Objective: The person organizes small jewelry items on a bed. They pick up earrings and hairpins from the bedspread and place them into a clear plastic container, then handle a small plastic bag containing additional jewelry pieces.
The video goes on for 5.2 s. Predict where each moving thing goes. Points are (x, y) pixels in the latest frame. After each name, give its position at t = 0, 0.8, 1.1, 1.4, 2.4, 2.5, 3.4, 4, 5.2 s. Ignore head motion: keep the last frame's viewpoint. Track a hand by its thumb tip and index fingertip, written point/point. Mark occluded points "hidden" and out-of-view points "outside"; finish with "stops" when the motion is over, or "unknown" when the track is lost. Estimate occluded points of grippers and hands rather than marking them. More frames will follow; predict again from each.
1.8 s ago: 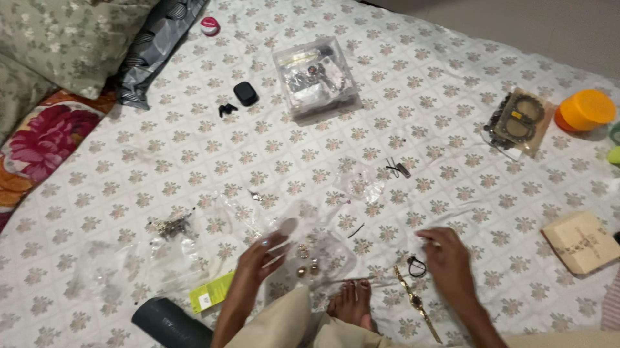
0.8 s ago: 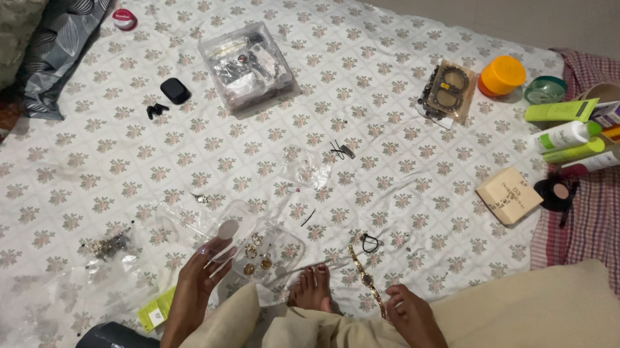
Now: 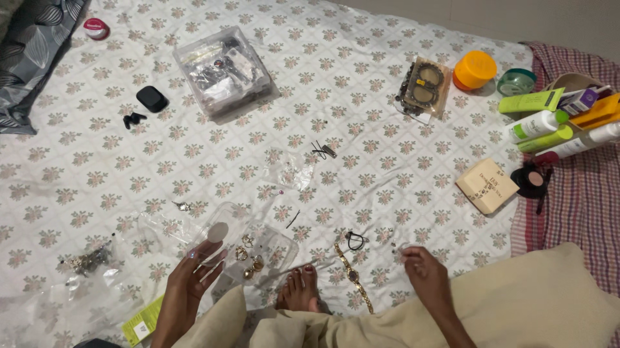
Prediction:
small clear hinged jewelry box: (249, 249) (255, 247) (273, 254) (298, 275) (308, 269) (309, 266) (252, 257) (247, 259) (263, 250)
left hand: (192, 252)/(211, 242) (201, 250)/(220, 241) (223, 256)/(239, 249) (259, 270)/(271, 264) (267, 263)/(279, 260) (268, 264)/(280, 261) (204, 267)/(218, 258) (208, 258)/(220, 252) (213, 258)/(232, 250)
right hand: (409, 260)/(406, 253) (402, 256)/(404, 253) (315, 205)/(310, 191) (302, 190)/(286, 176) (298, 169)/(302, 167) (301, 169)/(306, 167) (371, 193)/(369, 185) (316, 133)/(311, 125) (389, 205)/(390, 202)

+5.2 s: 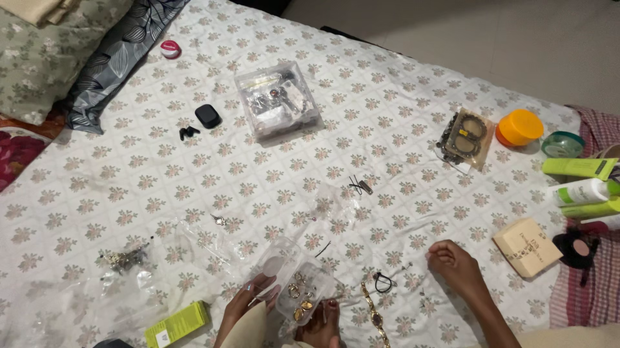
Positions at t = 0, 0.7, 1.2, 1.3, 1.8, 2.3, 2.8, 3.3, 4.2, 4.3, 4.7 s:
small clear hinged jewelry box: (295, 282) (295, 285) (291, 285) (293, 284) (296, 284) (297, 286) (298, 286) (302, 294) (305, 289) (306, 290) (313, 285)
black hair tie: (383, 282) (380, 282) (418, 261) (413, 266) (409, 275) (413, 283) stops
left hand: (249, 283)/(265, 276) (248, 286)/(263, 281) (244, 287)/(260, 281) (244, 287)/(261, 280) (249, 288)/(265, 280) (250, 288)/(266, 280) (251, 287)/(268, 281) (260, 288)/(276, 279) (273, 296)/(283, 284) (272, 293)/(285, 281) (274, 298)/(282, 280)
right hand: (429, 257)/(430, 254) (381, 287)/(384, 275) (426, 263)/(421, 256) (419, 270)/(417, 257) (412, 275)/(410, 265) (413, 289)/(407, 276) (415, 283)/(404, 268) (342, 285)/(335, 281) (313, 303)/(306, 295) (319, 296)/(314, 286) (346, 261)/(338, 264)

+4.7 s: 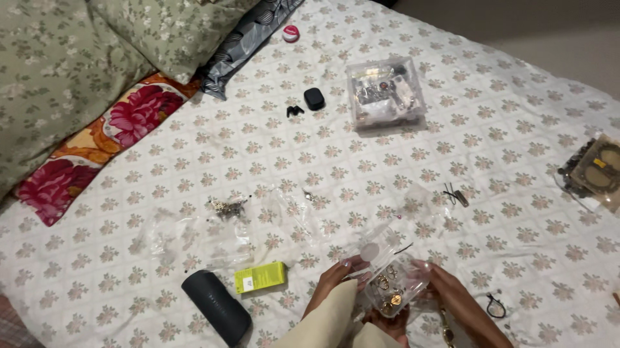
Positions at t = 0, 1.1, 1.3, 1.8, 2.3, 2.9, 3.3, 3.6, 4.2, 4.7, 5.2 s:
small clear hinged jewelry box: (390, 274) (495, 246) stops
gold wristwatch: (448, 334) (448, 334) (448, 334) (440, 322) (433, 315) (495, 325) (509, 255) (520, 244) (512, 240) (521, 257) (514, 257)
left hand: (351, 275)/(360, 261) (397, 325)/(391, 297) (393, 322)/(389, 297) (390, 323)/(387, 303) (240, 220)/(238, 206) (496, 345)/(495, 331) (488, 253)/(496, 250) (499, 252)/(504, 245) (499, 235)/(509, 231) (515, 257)/(522, 252) (504, 259)/(516, 269)
right hand: (427, 261)/(415, 263) (531, 267)/(519, 264) (521, 283)/(527, 276) (436, 335)/(445, 328) (434, 333)/(442, 330) (497, 338)/(488, 323) (528, 264)/(528, 258) (531, 251)/(533, 241) (530, 255)/(521, 249) (536, 274)/(530, 262) (530, 268)/(534, 258)

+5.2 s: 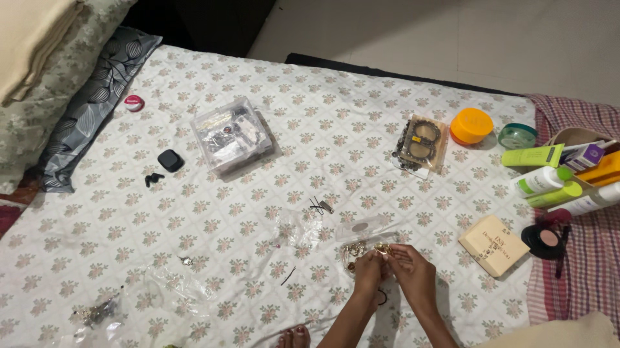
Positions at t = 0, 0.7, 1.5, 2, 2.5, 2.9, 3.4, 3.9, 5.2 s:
black hair tie: (382, 297) (382, 297) (382, 297) (382, 297) (378, 298) (362, 319) stops
left hand: (378, 253)/(388, 258) (378, 259)/(379, 248) (371, 267)/(374, 254) (314, 263)/(321, 252) (338, 313)/(345, 313) (343, 340)/(344, 339) outside/(336, 341) stops
right hand: (389, 256)/(392, 245) (388, 256)/(388, 243) (388, 265)/(382, 257) (411, 274)/(408, 267) (383, 305)/(382, 295) (391, 301)/(390, 291) (386, 287)/(382, 279) (383, 275)/(381, 272) (391, 294)/(389, 287)

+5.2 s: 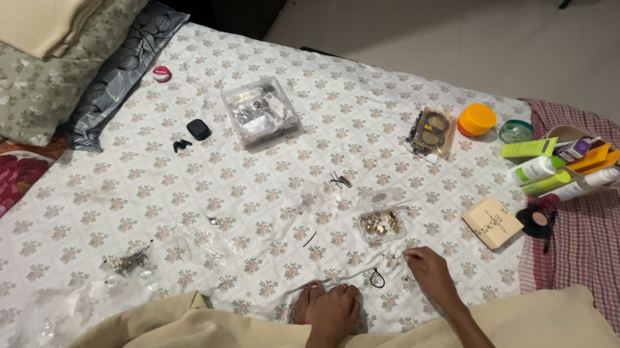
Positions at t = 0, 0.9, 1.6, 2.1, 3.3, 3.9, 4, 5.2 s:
black bobby pin: (309, 239) (309, 239) (309, 239) (309, 239) (315, 243) (292, 230) stops
left hand: (357, 302)/(353, 297) (357, 301)/(354, 293) (309, 259)/(309, 253) (313, 253)/(312, 252) (307, 251)/(304, 250) (318, 253)/(309, 248) (314, 252)/(311, 250) (334, 271)/(335, 266)
right hand: (406, 257)/(403, 252) (386, 256)/(384, 252) (372, 260)/(372, 267) (321, 258)/(322, 254) (334, 255)/(327, 261) (332, 256)/(326, 263) (333, 257)/(327, 264) (420, 274)/(422, 280)

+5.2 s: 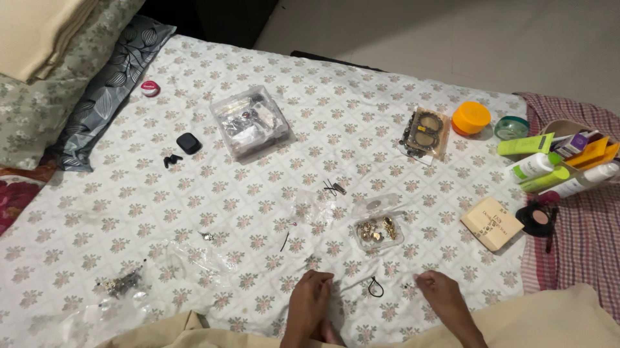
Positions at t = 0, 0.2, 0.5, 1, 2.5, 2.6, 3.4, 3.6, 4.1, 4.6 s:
bunch of small earrings: hidden hidden (416, 286) (393, 282) (376, 289) (377, 291) (381, 299) (383, 297) hidden hidden
left hand: (328, 282)/(329, 277) (323, 282)/(324, 279) (316, 284)/(320, 277) (308, 282)/(313, 276) (364, 289)/(361, 281) (364, 289)/(360, 282) (365, 284)/(362, 281) (368, 295)/(367, 285) (397, 307)/(388, 297) (385, 303)/(384, 291)
right hand: (417, 279)/(421, 284) (404, 286)/(414, 286) (403, 287)/(406, 288) (400, 267)/(384, 269) (409, 253)/(360, 263) (408, 252)/(359, 263) (378, 281)/(365, 278) (380, 277)/(366, 272) (384, 278)/(366, 269) (379, 274)/(364, 265)

